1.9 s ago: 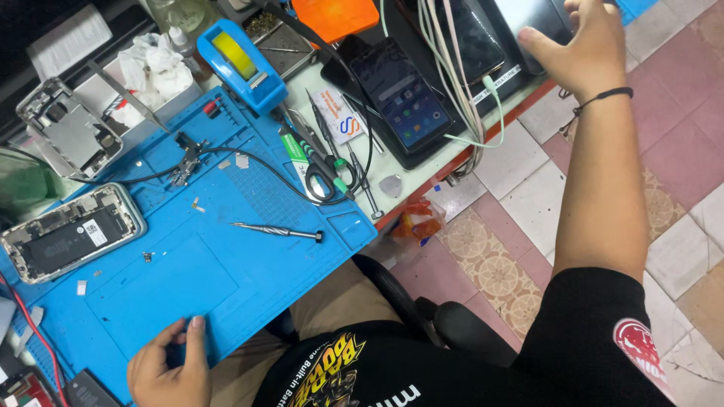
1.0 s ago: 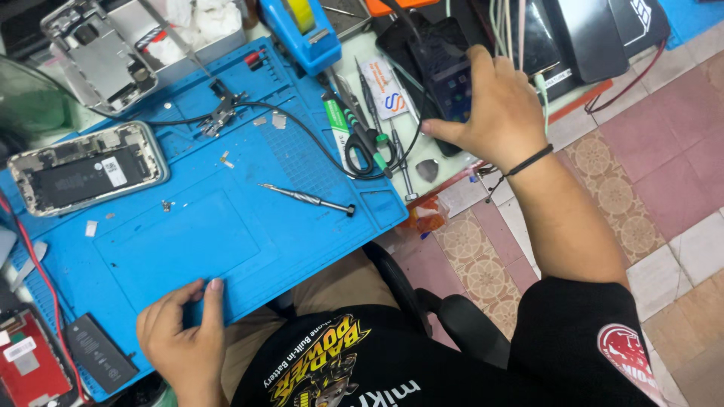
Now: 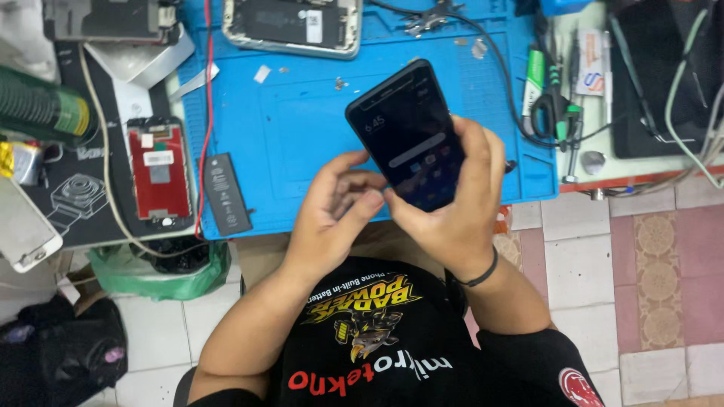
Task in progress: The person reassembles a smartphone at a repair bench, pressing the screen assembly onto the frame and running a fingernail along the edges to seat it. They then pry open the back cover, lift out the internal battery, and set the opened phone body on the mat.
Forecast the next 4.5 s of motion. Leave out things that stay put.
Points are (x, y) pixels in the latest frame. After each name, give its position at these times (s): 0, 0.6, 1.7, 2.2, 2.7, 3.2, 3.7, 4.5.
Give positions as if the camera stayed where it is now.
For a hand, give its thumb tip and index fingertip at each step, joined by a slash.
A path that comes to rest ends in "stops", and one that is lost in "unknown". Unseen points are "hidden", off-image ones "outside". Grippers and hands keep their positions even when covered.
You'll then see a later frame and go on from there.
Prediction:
black smartphone: (407, 136) (351, 135) (361, 140) (361, 144) (359, 143) (348, 139) (318, 141) (277, 147)
left hand: (374, 200)/(364, 155) (337, 145)/(339, 115) (341, 150)/(330, 105) (344, 150)/(343, 113) (345, 152)/(346, 110) (341, 148)/(338, 112) (319, 148)/(339, 130) (292, 142)/(347, 123)
right hand: (393, 186)/(462, 116) (384, 165)/(396, 132) (388, 171)/(405, 131) (387, 176)/(412, 125) (386, 173)/(410, 125) (389, 167)/(399, 132) (340, 214)/(355, 163) (281, 254)/(293, 191)

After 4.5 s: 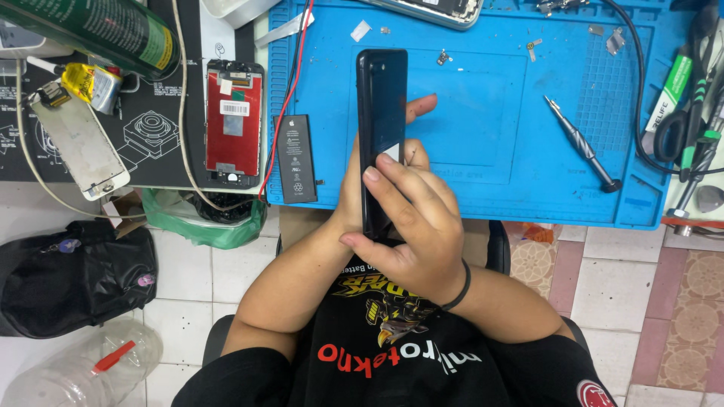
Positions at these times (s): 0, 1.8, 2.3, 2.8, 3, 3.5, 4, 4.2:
black smartphone: (382, 130) (447, 162) (479, 130) stops
blue tape dispenser with yellow roll: outside outside outside outside (590, 164) (572, 183) (585, 189) (586, 187)
left hand: (372, 117)/(431, 105) outside outside/(503, 406) (534, 251)/(536, 205) (528, 229)/(533, 125) (533, 226)/(534, 132) (545, 228)/(532, 135) (545, 231)/(532, 135)
right hand: (340, 235)/(370, 173) (492, 158)/(503, 142) (650, 104)/(675, 92) outside (563, 199)/(615, 177) (560, 206)/(564, 191) (583, 220)/(574, 220) (571, 216)/(561, 219)

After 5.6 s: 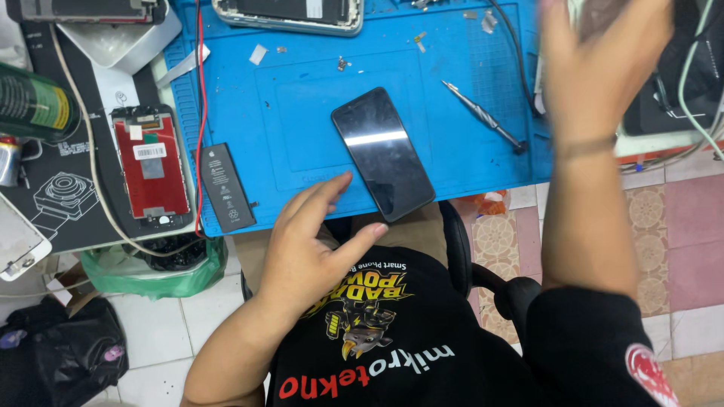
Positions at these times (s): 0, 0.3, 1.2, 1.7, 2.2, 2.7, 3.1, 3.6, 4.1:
black smartphone: (382, 154) (380, 148) (332, 191) (344, 215) (343, 208) (339, 209) (339, 208) (326, 195) (338, 203)
small piece of clear tape: hidden (422, 111) (406, 166) hidden hidden hidden hidden hidden hidden
left hand: (378, 232)/(344, 176) (390, 217)/(341, 154) (335, 178)/(338, 137) (352, 209)/(350, 165) (348, 188)/(345, 153) (346, 193)/(344, 153) (352, 199)/(343, 158) (342, 194)/(324, 151) (356, 197)/(337, 158)
right hand: (510, 49)/outside (386, 189)/(441, 112) (432, 181)/(415, 173) (402, 200)/(405, 168) (417, 196)/(407, 184) (400, 202)/(399, 186) (388, 204)/(394, 177) (364, 232)/(387, 189) (374, 208)/(382, 196)

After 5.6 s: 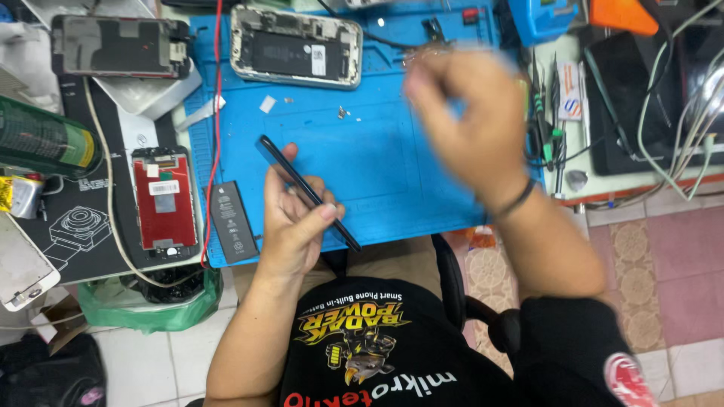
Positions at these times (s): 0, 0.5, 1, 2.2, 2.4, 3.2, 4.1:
black smartphone: (309, 192) (324, 199) (321, 185) (325, 180) (321, 178) (334, 175) (336, 180)
small thin metal blade: hidden hidden hidden (376, 223) (370, 224) (383, 205) (383, 207)
left hand: (333, 207)/(292, 148) (354, 219)/(318, 158) (352, 202)/(321, 165) (362, 198)/(326, 167) (361, 196)/(320, 154) (371, 195)/(323, 144) (368, 199)/(328, 148)
right hand: (404, 124)/(410, 109) outside unknown

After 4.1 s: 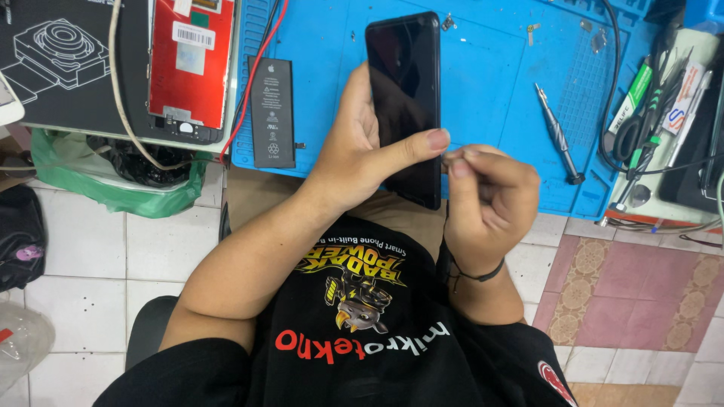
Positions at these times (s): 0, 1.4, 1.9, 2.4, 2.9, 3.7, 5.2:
black smartphone: (405, 107) (405, 100) (405, 101) (406, 104) (407, 99) (414, 113) (421, 114)
small thin metal blade: (448, 158) (457, 175) (453, 173) (451, 171) (445, 168) (442, 185) (443, 190)
left hand: (438, 144)/(407, 64) (445, 133)/(405, 56) (444, 137)/(403, 60) (445, 140)/(401, 53) (441, 132)/(403, 60) (448, 149)/(398, 64) (452, 152)/(403, 63)
right hand: (457, 162)/(477, 159) (474, 178)/(492, 176) (466, 177)/(482, 175) (458, 175)/(470, 177) (445, 175)/(459, 177) (462, 184)/(459, 184) (461, 192)/(461, 188)

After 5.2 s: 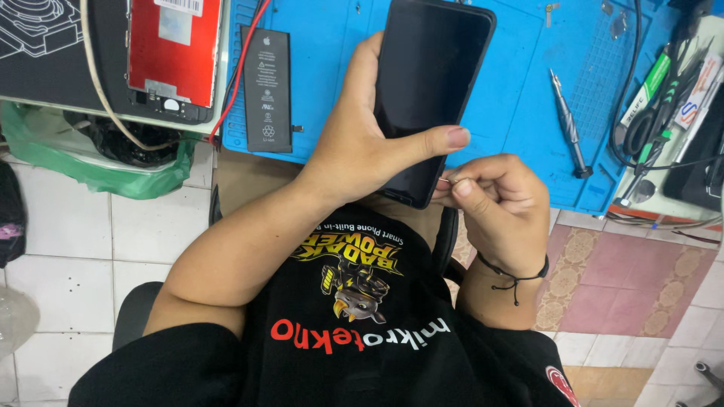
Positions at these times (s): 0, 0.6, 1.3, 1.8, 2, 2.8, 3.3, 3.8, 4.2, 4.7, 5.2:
black smartphone: (428, 99) (430, 98) (435, 100) (435, 99) (423, 98) (414, 102) (411, 99) (408, 101) (415, 102) stops
left hand: (459, 142)/(411, 42) (460, 134)/(413, 40) (464, 141)/(417, 39) (463, 139)/(417, 39) (458, 133)/(414, 40) (448, 130)/(408, 45) (446, 128)/(406, 44) (442, 135)/(402, 46) (448, 143)/(407, 51) (451, 131)/(407, 44) (452, 136)/(409, 48)

